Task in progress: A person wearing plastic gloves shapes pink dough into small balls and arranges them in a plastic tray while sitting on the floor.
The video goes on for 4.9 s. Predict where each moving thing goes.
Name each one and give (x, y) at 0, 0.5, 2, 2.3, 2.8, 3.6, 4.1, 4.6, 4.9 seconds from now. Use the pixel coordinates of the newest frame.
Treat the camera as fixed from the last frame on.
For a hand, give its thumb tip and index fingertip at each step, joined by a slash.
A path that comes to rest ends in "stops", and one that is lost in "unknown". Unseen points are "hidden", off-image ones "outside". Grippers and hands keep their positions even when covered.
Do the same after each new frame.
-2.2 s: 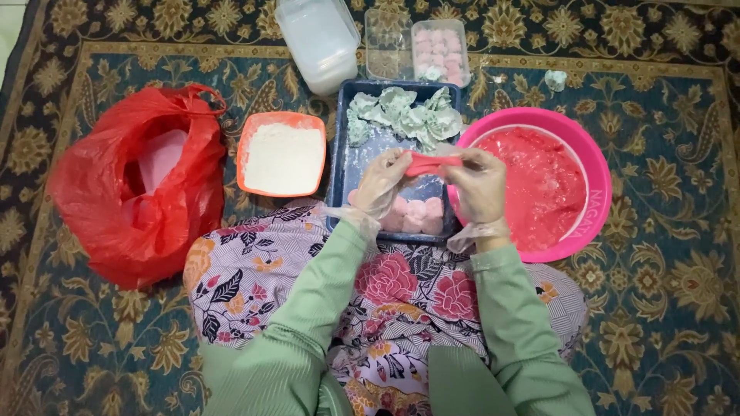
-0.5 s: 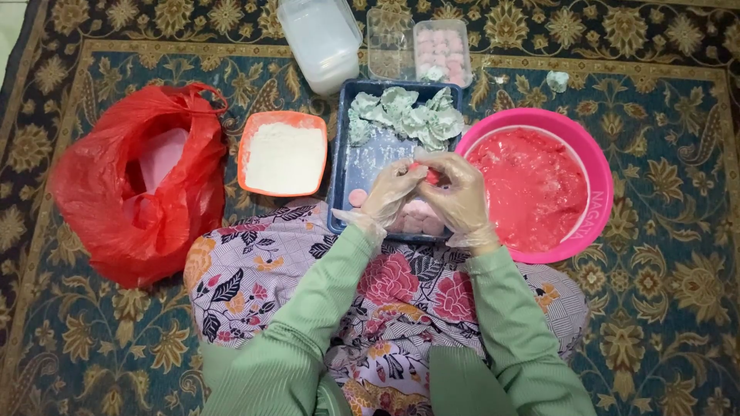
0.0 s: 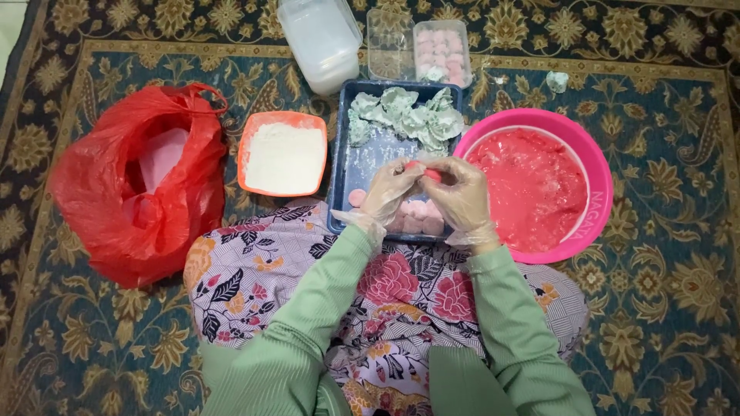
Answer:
small piece of pink dough: (425, 172) (425, 165) (425, 169) (423, 169) (424, 168) (422, 155) (425, 154) (416, 171) (424, 172)
left hand: (424, 164)/(421, 172) (409, 153)/(407, 161) (413, 162)/(421, 164) (416, 162)/(427, 165) (426, 160)/(424, 165) (377, 150)/(377, 151) (396, 153)/(401, 150) (405, 158)/(418, 163) (424, 162)/(420, 175)
right hand: (419, 178)/(422, 164) (434, 173)/(441, 157) (431, 168)/(428, 146) (410, 192)/(423, 146) (414, 169)/(418, 160) (466, 154)/(473, 143) (458, 149)/(462, 126) (406, 190)/(425, 145) (413, 173)/(420, 162)

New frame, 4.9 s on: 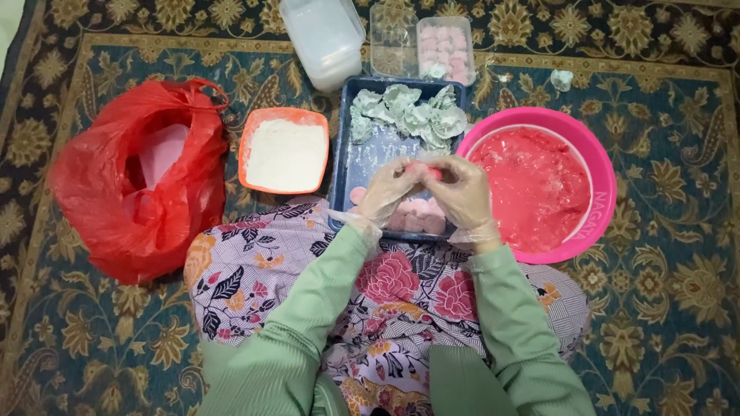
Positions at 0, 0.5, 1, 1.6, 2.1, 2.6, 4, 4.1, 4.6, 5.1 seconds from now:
small piece of pink dough: (425, 171) (425, 162) (431, 156) (430, 172) (431, 158) (439, 151) (432, 168) (431, 164) (428, 159) (435, 160)
left hand: (426, 162)/(422, 174) (395, 156)/(401, 158) (400, 153)/(411, 154) (423, 164)/(429, 170) (398, 147)/(402, 152) (383, 142)/(411, 148) (431, 152)/(432, 162) (425, 152)/(429, 160) (404, 150)/(405, 152) (398, 166)/(413, 164)
right hand: (414, 173)/(422, 161) (452, 162)/(461, 152) (464, 152)/(466, 133) (415, 179)/(423, 161) (465, 157)/(474, 150) (476, 147)/(481, 128) (415, 183)/(432, 147) (419, 176)/(430, 150) (449, 159)/(460, 149) (468, 157)/(470, 153)

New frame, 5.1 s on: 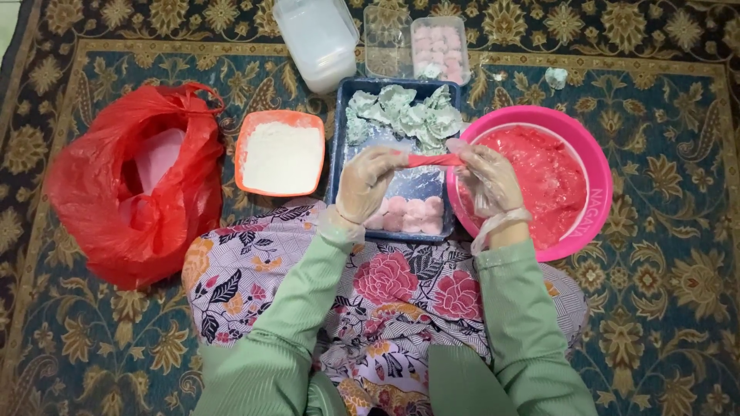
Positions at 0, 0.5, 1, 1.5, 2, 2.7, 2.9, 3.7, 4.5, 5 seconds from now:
small piece of pink dough: (431, 159) (422, 161) (426, 167) (431, 155) (426, 153) (417, 156) (417, 166) (410, 153) (421, 167) (417, 165)
left hand: (394, 166)/(409, 164) (401, 158)/(403, 150) (403, 162)/(406, 155) (388, 152)/(387, 147) (397, 159)/(396, 152) (402, 154)/(404, 153) (408, 162)/(410, 161) (401, 156)/(408, 150) (410, 153)/(413, 158) (406, 156)/(412, 160)
right hand: (464, 157)/(466, 152) (429, 170)/(436, 152) (449, 157)/(443, 182) (483, 138)/(480, 152) (474, 141)/(463, 151) (438, 154)/(448, 125) (427, 160)/(427, 146) (405, 175)/(405, 167) (423, 167)/(432, 160) (434, 157)/(436, 139)

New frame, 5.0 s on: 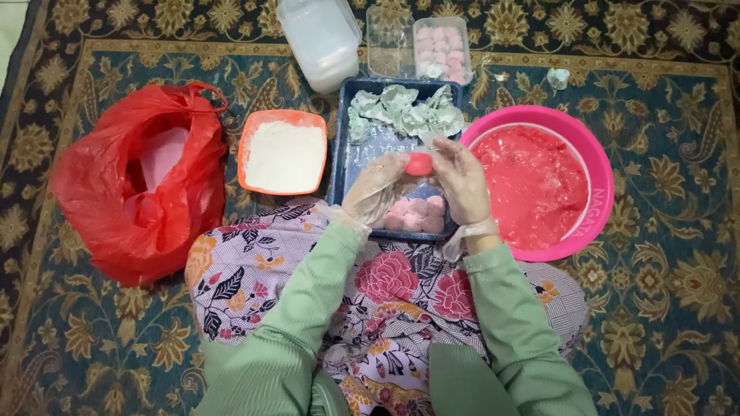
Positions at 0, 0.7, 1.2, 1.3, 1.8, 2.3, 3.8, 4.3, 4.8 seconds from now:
small piece of pink dough: (419, 164) (433, 156) (422, 165) (417, 162) (415, 170) (416, 160) (417, 176) (416, 175) (398, 183)
left hand: (408, 155)/(414, 158) (420, 161)/(426, 149) (423, 166)/(420, 161) (416, 159)/(415, 157) (422, 164)/(420, 164) (395, 149)/(404, 153) (419, 165)/(419, 162) (413, 202)/(418, 184) (406, 169)/(392, 174)
right hand: (435, 156)/(438, 138) (428, 159)/(439, 146) (414, 171)/(427, 142) (410, 168)/(426, 141) (411, 176)/(410, 163) (455, 152)/(447, 145) (420, 172)/(418, 168) (417, 167)/(422, 165) (397, 183)/(396, 178)

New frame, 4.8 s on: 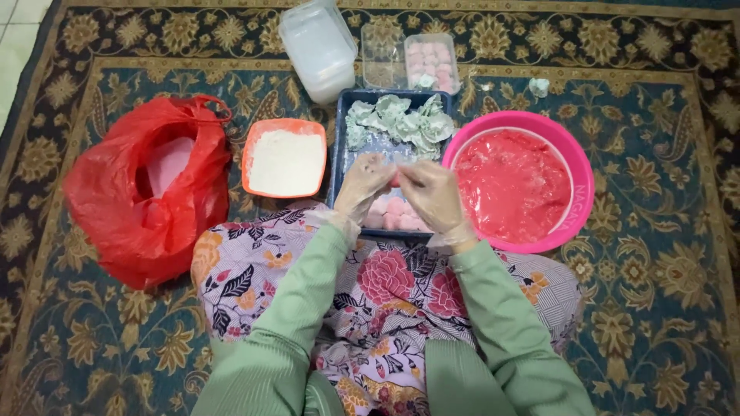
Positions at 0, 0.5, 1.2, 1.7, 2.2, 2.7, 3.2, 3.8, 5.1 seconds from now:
small piece of pink dough: (395, 178) (400, 176) (407, 175) (403, 171) (405, 173) (392, 177) (346, 171) (298, 165) hidden
left hand: (403, 164)/(390, 170) (373, 160)/(387, 159) (407, 185)/(406, 166) (378, 157)/(385, 139) (378, 162)/(394, 163) (389, 165)/(397, 165) (368, 143)/(367, 141) (282, 152)/(277, 146) (274, 155)/(272, 157)
right hand: (395, 178)/(394, 173) (400, 173)/(404, 167) (412, 165)/(412, 161) (413, 173)/(412, 168) (410, 163)/(408, 159) (437, 138)/(454, 133) (444, 170)/(460, 142) (443, 173)/(457, 155) (446, 152)/(442, 170)

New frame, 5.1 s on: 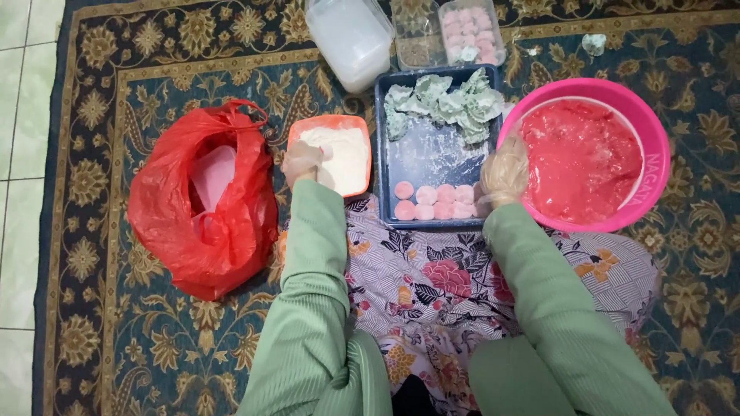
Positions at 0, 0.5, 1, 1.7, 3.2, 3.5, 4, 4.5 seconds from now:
small piece of pink dough: hidden (341, 161) (351, 176) hidden (329, 160) (332, 155) (329, 151) (359, 140)
left hand: (315, 151)/(311, 152) (335, 162)/(323, 164) (342, 167)/(337, 181) (336, 160)/(335, 160) (325, 121)/(329, 139) (298, 155)/(300, 170) (321, 126)/(336, 140) (355, 123)/(362, 123)
right hand: (511, 135)/(504, 152) (492, 158)/(506, 138) (492, 158)/(503, 138) (498, 152)/(508, 132) (502, 146)/(511, 127) (488, 159)/(492, 137) (507, 139)/(516, 121) (496, 134)/(504, 115)

